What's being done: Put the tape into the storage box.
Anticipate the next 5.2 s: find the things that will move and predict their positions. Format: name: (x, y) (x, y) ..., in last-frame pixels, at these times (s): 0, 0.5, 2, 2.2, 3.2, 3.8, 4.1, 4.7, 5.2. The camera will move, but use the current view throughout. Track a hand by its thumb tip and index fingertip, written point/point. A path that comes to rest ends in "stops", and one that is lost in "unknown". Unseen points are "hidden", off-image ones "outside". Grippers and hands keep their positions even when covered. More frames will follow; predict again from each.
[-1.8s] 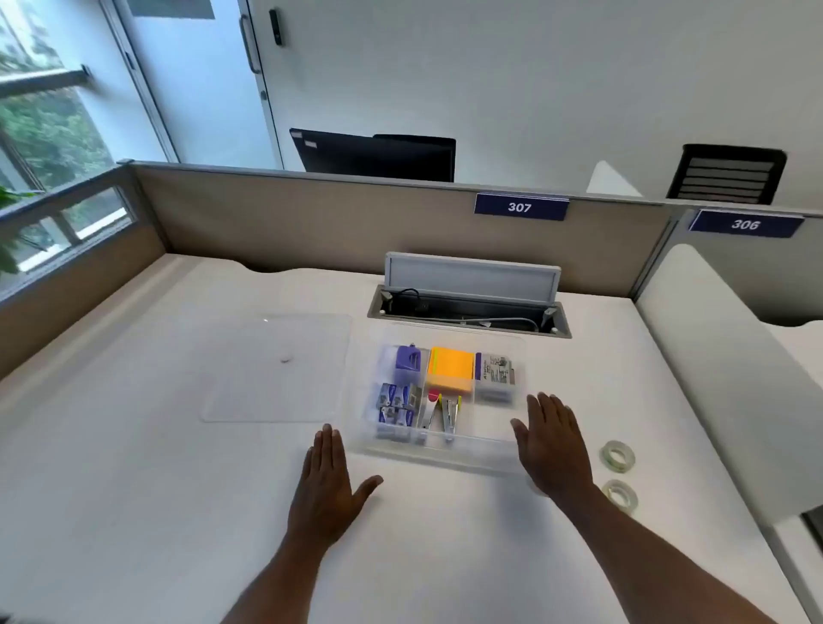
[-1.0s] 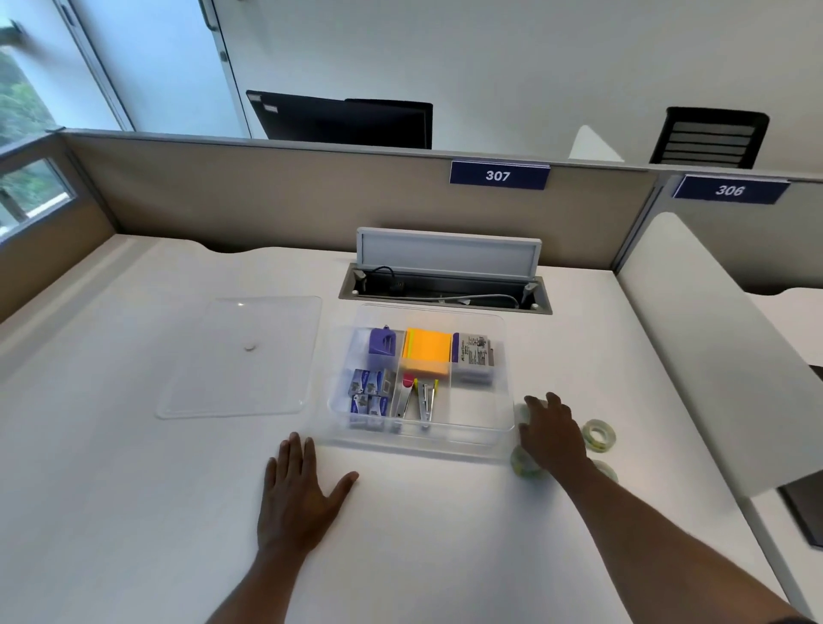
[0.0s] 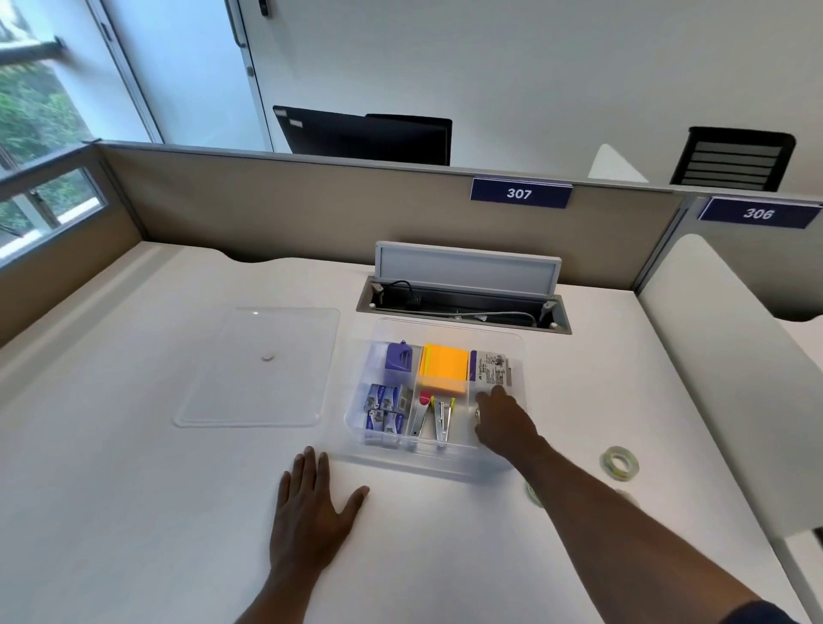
clear tape roll: (534, 493) (534, 493) (516, 392) (490, 412) (491, 440) stops
clear tape roll: (620, 462) (620, 462) (620, 462) (620, 462) hidden (561, 397) (497, 382) (488, 413) (490, 418)
right hand: (485, 418)/(481, 400) (491, 404)/(490, 395) (510, 407)/(509, 386) (487, 428)/(483, 410) (591, 449)/(601, 442) (555, 402)/(564, 398) (489, 395)/(488, 373) (507, 404)/(498, 386) (577, 466)/(614, 468)

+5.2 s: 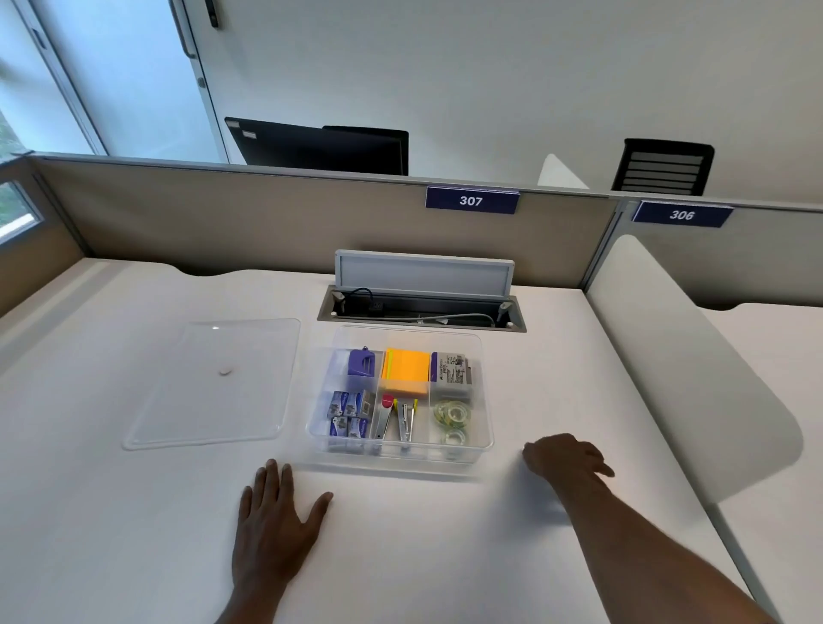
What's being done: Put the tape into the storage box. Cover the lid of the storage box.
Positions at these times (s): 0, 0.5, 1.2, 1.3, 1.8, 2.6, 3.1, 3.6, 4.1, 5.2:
left hand: (324, 491)/(282, 468) (324, 494)/(282, 471) (324, 492)/(284, 471) (324, 492)/(284, 471) (323, 491)/(284, 468) (324, 492)/(284, 467) (323, 490)/(284, 467) (323, 491)/(285, 473) (323, 490)/(284, 471) (222, 437)/(219, 434)
right hand: (535, 455)/(569, 454) (531, 435)/(538, 426) (458, 433)/(445, 413) (456, 436)/(444, 416) (471, 399)/(464, 390) (445, 408)/(453, 402) (452, 399)/(459, 393) (436, 434)/(457, 408) (446, 414)/(457, 406) (292, 367)/(302, 372)

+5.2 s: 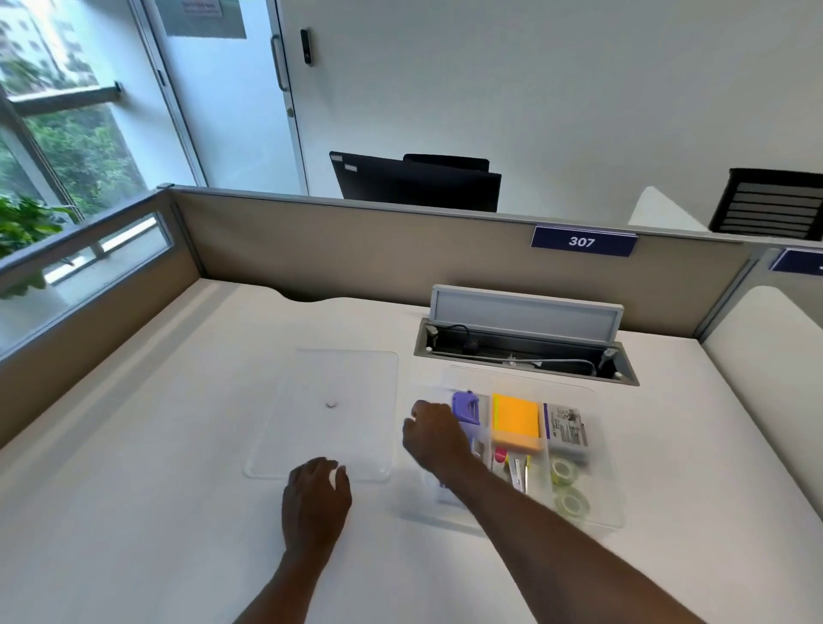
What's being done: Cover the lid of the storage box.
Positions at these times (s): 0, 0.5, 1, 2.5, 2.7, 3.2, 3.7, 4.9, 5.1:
clear plastic box lid: (328, 410) (329, 408) (314, 402) (484, 389) (487, 401) (509, 426) (516, 433) (515, 441) (515, 441)
left hand: (340, 479)/(337, 475) (290, 435)/(263, 441) (259, 396)/(254, 419) (451, 398)/(425, 357) (425, 384)/(394, 390) (429, 427)/(424, 433) (430, 429)/(432, 430) (435, 444)/(429, 420) (435, 448)/(428, 419)
right hand: (414, 415)/(420, 419) (375, 445)/(382, 445) (381, 416)/(379, 416) (572, 430)/(562, 417) (579, 444)/(567, 434) (605, 440)/(613, 458) (622, 455)/(613, 438) (616, 482)/(624, 446) (614, 480)/(623, 448)

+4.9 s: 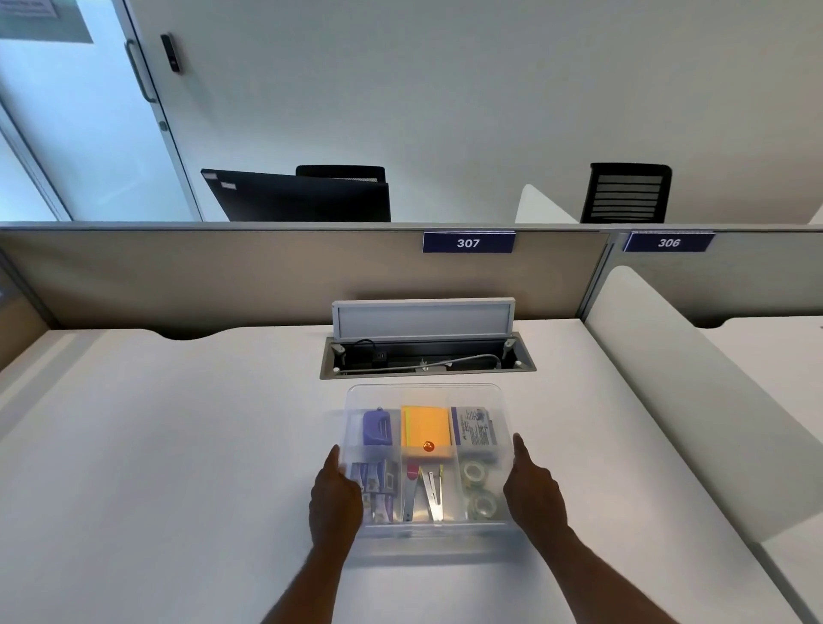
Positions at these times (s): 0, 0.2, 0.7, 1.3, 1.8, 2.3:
left hand: (344, 475)/(336, 450) (345, 479)/(335, 449) (343, 461)/(346, 472) (349, 392)/(348, 414) (350, 382)/(352, 405) (349, 383)/(349, 405)
right hand: (521, 471)/(525, 434) (520, 469)/(524, 436) (516, 456)/(518, 439) (503, 399)/(506, 399) (502, 386)/(496, 386) (502, 387)/(494, 390)

